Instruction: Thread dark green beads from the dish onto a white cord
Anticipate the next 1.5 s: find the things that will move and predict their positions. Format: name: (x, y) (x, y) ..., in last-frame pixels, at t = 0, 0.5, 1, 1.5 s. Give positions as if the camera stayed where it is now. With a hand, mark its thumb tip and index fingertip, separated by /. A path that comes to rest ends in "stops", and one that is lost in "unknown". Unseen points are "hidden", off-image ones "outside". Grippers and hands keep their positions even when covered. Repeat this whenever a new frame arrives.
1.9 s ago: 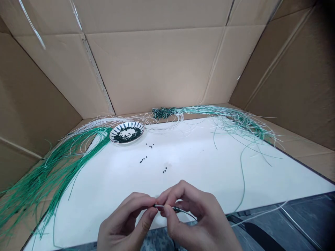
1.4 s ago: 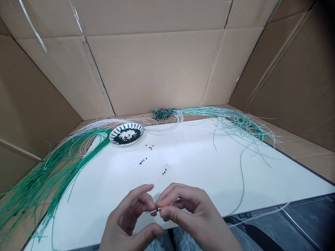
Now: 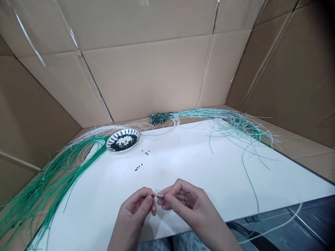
white cord strung with dark green beads: (163, 197) (145, 211) (139, 220) (139, 222)
small cluster of dark green beads: (153, 196) (133, 209) (121, 218) (121, 222)
left hand: (154, 191)/(156, 202) (141, 203)/(143, 219) (129, 209)/(133, 231) (132, 213)/(137, 229)
right hand: (162, 194)/(166, 204) (142, 208)/(149, 222) (137, 220)/(144, 233) (136, 222)/(144, 236)

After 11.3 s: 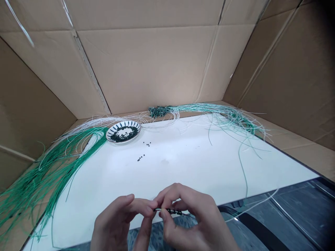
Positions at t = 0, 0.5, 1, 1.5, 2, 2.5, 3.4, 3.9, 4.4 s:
white cord strung with dark green beads: (171, 211) (171, 206) (176, 192) (184, 179) (185, 178) (177, 182) (174, 198) (174, 201) (176, 201)
small cluster of dark green beads: (139, 159) (139, 159) (139, 159) (140, 157) (142, 158) (160, 180) (152, 191) stops
right hand: (166, 213)/(162, 215) (160, 210)/(158, 211) (165, 189)/(164, 197) (174, 175)/(174, 184) (176, 176)/(175, 184) (166, 179)/(166, 184) (157, 196)/(163, 202) (158, 199)/(163, 206) (159, 201)/(165, 206)

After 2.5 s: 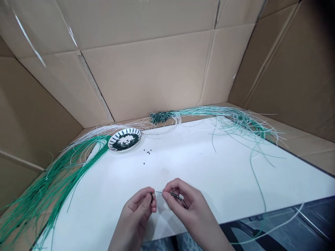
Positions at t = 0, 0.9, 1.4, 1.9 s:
white cord strung with dark green beads: (174, 196) (165, 217) (165, 221) (166, 221)
small cluster of dark green beads: (153, 195) (137, 212) (136, 215) (136, 215)
left hand: (155, 193)/(154, 191) (149, 211)/(144, 207) (150, 214)/(140, 217) (148, 214)/(143, 214)
right hand: (162, 192)/(162, 198) (147, 214)/(154, 221) (148, 218)/(153, 226) (148, 220)/(155, 226)

